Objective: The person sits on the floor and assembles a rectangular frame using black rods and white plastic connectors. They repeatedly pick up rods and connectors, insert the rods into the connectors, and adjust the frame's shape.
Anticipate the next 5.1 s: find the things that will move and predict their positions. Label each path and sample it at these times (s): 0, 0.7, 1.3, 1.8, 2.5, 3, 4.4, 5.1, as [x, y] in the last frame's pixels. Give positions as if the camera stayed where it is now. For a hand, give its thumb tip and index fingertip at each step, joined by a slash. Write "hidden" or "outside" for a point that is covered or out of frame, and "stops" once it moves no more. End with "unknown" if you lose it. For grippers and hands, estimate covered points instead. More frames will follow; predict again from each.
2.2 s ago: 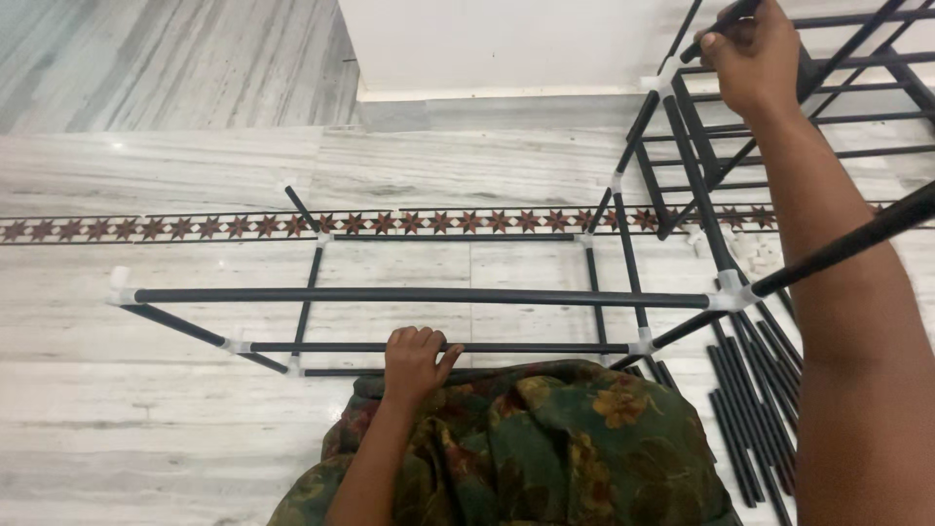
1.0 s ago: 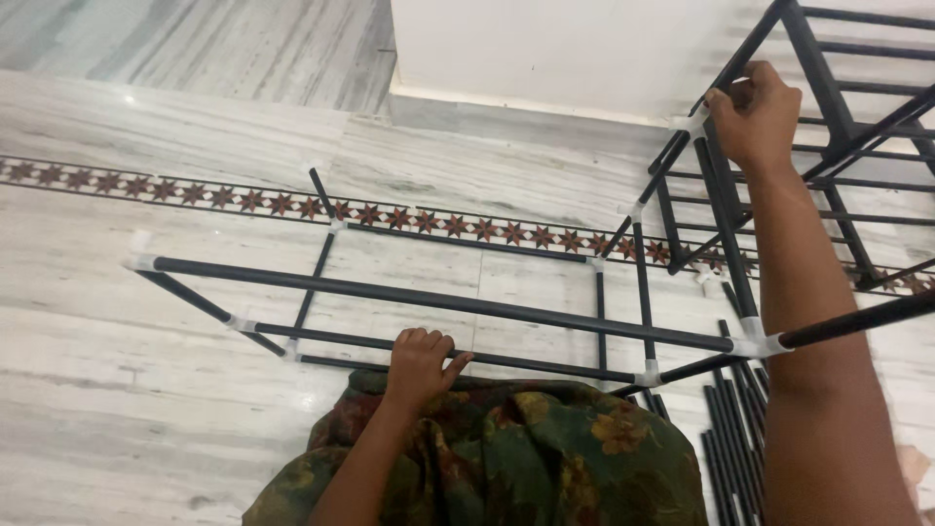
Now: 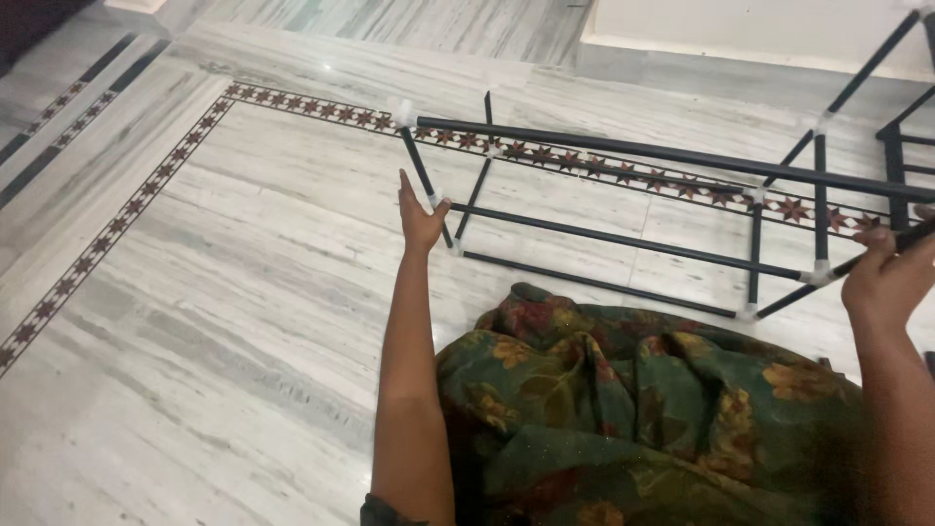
black rod frame with white connectors: [628, 197] [629, 187] [491, 191] [486, 134] [603, 126] [635, 119] [676, 145] [635, 161]
left hand: [448, 201]/[399, 171] [434, 246]/[432, 224] [335, 278]/[325, 263] [500, 253]/[488, 246] [578, 253]/[527, 229] [655, 311]/[621, 248] [505, 156]/[469, 129] [482, 221]/[445, 204]
right hand: [886, 247]/[907, 226] [878, 170]/[894, 167] [663, 161]/[699, 98] [648, 247]/[662, 197] [695, 246]/[717, 225] [734, 235]/[768, 220] [895, 261]/[837, 263] outside/[855, 267]

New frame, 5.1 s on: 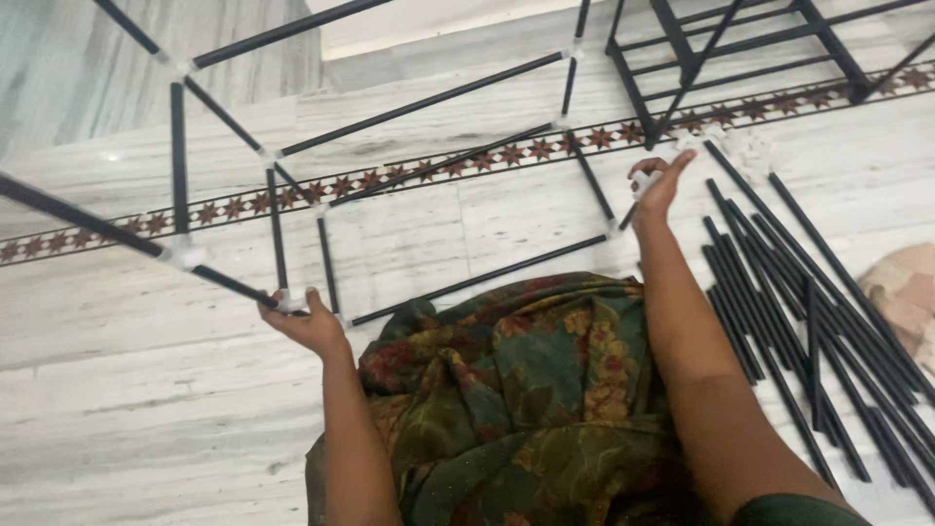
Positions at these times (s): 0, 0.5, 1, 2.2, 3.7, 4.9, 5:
black rod frame with white connectors: [416, 168] [406, 171] [409, 186] [406, 198] [413, 189] [403, 185] [401, 186]
short black rod: hidden hidden hidden [786, 282] [762, 288] [682, 110] [678, 112]
left hand: [311, 290]/[261, 294] [308, 299]/[256, 305] [304, 303]/[254, 307] [298, 307]/[263, 317] [328, 274]/[272, 295] [429, 297]/[424, 283] [430, 297]/[425, 283]
right hand: [693, 154]/[638, 172] [676, 154]/[628, 168] [692, 144]/[673, 149] [757, 290]/[762, 286] [754, 282]/[756, 282] [691, 119]/[709, 110] [688, 125]/[710, 106]

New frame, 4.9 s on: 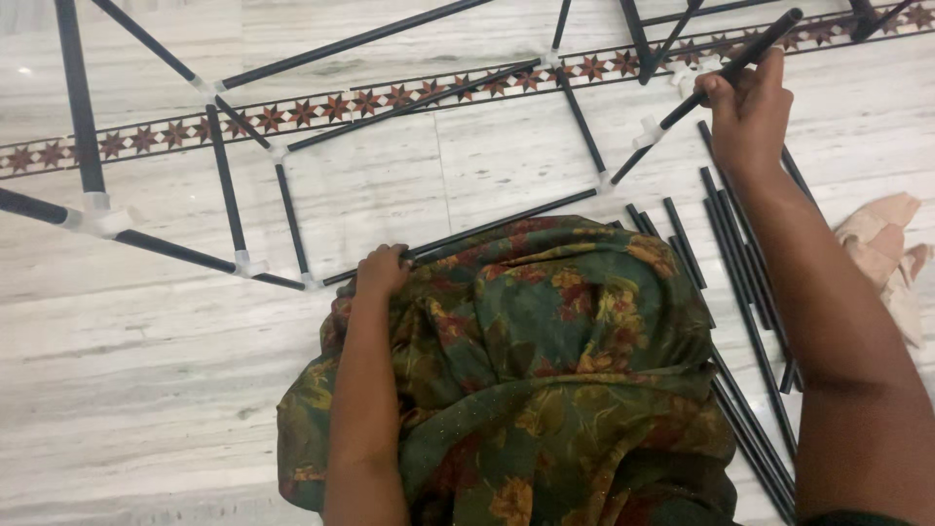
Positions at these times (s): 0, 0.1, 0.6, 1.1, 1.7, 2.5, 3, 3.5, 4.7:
black rod frame with white connectors: [380, 139] [377, 140] [382, 138] [386, 145] [382, 141] [403, 151] [419, 160] [430, 168] [436, 140]
short black rod: [730, 69] [725, 71] [713, 76] [719, 93] [695, 127] stops
long black rod: hidden hidden hidden hidden hidden [772, 316] [768, 322] hidden [702, 254]
left hand: [410, 264]/[404, 249] [410, 264]/[404, 248] [411, 266]/[404, 249] [416, 268]/[407, 249] [459, 274]/[443, 287] [419, 261]/[417, 251] [405, 247]/[403, 239] [328, 252]/[291, 248] [236, 270]/[251, 247]
right hand: [717, 79]/[738, 69] [712, 85]/[740, 65] [694, 97]/[721, 73] [692, 110]/[714, 98] [740, 249]/[754, 238] [736, 294]/[759, 289] [752, 304]/[766, 296] unknown

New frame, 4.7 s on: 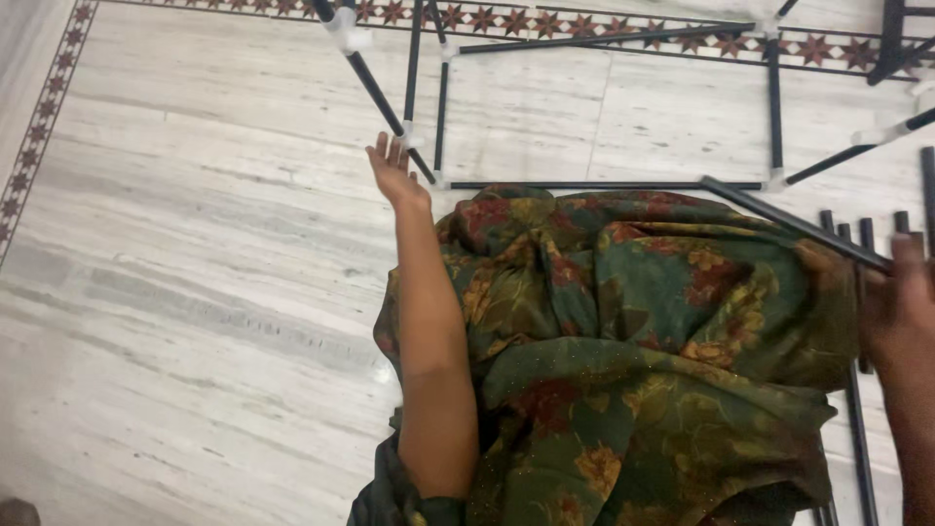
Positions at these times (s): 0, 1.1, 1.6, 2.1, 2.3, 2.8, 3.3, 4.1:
black rod frame with white connectors: [592, 66] [550, 51] [547, 39] [545, 35] [559, 37] [560, 56] stops
short black rod: [920, 120] [920, 120] [920, 120] [920, 120] [920, 120] [931, 88] outside [913, 92]
long black rod: [862, 256] [607, 163] [603, 144] [590, 141] [590, 138] [584, 141] stops
left hand: [369, 152]/[384, 136] [363, 119]/[395, 107] [352, 123]/[390, 114] [338, 143]/[314, 132] [422, 137]/[372, 119] [759, 174]/[760, 131] [754, 148]/[747, 139] [760, 153]/[758, 139]
right hand: [834, 288]/[838, 260] [518, 151]/[510, 129] [507, 142]/[503, 122] [534, 165]/[532, 127] [851, 117]/[877, 100] [839, 113]/[826, 117] [832, 116]/[819, 119] [807, 136]/[814, 124]

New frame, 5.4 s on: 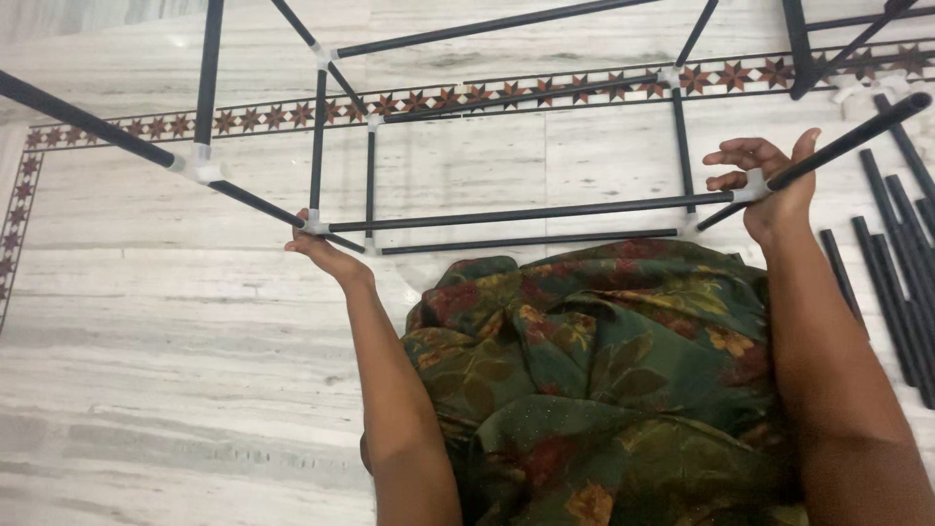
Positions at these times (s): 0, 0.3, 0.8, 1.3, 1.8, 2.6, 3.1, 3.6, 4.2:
black rod frame with white connectors: [482, 124] [484, 124] [479, 147] [498, 164] [491, 128] [474, 124] [467, 111] [458, 117] [458, 118]
short black rod: [847, 142] [842, 142] [806, 202] stops
long black rod: [529, 213] [529, 213] [513, 214] [486, 217] [458, 223] [476, 236] [473, 247] [466, 257] [464, 268]
white plastic connector: hidden hidden hidden hidden hidden [830, 150] [878, 166] [851, 219] [838, 230]
left hand: [287, 247]/[304, 210] [317, 239]/[294, 222] [601, 236]/[592, 210] [531, 254]/[502, 203] [511, 241]/[489, 216] [522, 253]/[506, 228] [528, 259]/[512, 229] [527, 263]/[511, 234] [545, 268]/[522, 228]
right hand: [827, 138]/[729, 157] [858, 152]/[807, 137] [512, 374]/[496, 315] [903, 299]/[912, 292] [818, 211]/[844, 186] [824, 166]/[842, 129] [877, 158]/[876, 119] [848, 190]/[844, 140] [823, 213]/[834, 162]

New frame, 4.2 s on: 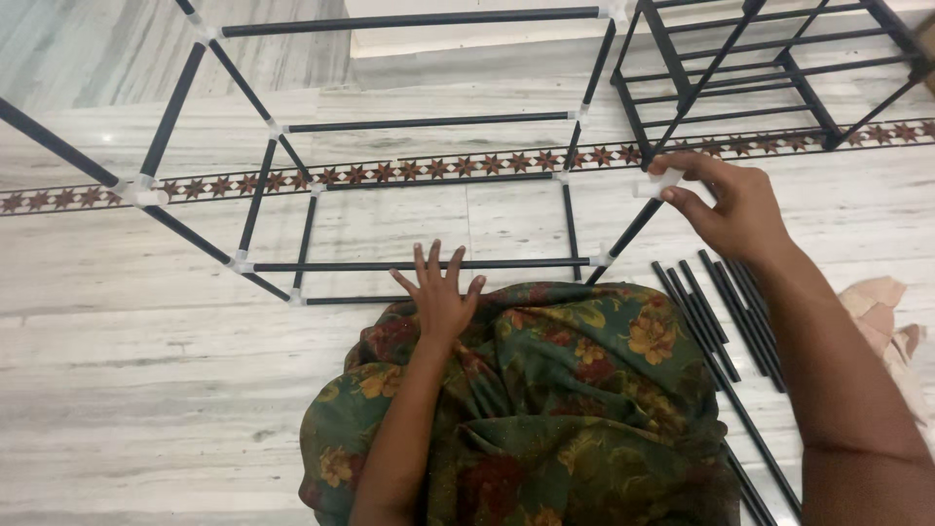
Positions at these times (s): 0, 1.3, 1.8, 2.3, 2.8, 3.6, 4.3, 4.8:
black rod frame with white connectors: [412, 161] [408, 158] [415, 170] [415, 167] [412, 175] [421, 163] [444, 164] [407, 166]
short black rod: [634, 228] [617, 204] [629, 177] [629, 177] [629, 177] [548, 235] [567, 215] [519, 222]
long black rod: [421, 264] [419, 247] [424, 240] [380, 233] [371, 250] [342, 216] stops
white plastic connector: [659, 184] [638, 178] [450, 238] stops
long black rod: hidden hidden hidden hidden [774, 331] [771, 292] [808, 314] hidden
short black rod: hidden hidden hidden hidden hidden [736, 289] [745, 343] [718, 305]
left hand: [486, 276]/[466, 247] [628, 233]/[629, 212] [493, 274]/[480, 245] [416, 247]/[409, 237] [352, 245]/[355, 237] [492, 289]/[472, 255] [496, 285]/[488, 277] [481, 287]/[474, 279]
right hand: [660, 194]/[659, 161] [649, 190]/[651, 157] [731, 292]/[747, 279] [726, 294]/[727, 285] [738, 308]/[746, 303] [765, 288]/[762, 294] [724, 327]/[730, 320] [747, 332]/[753, 329]

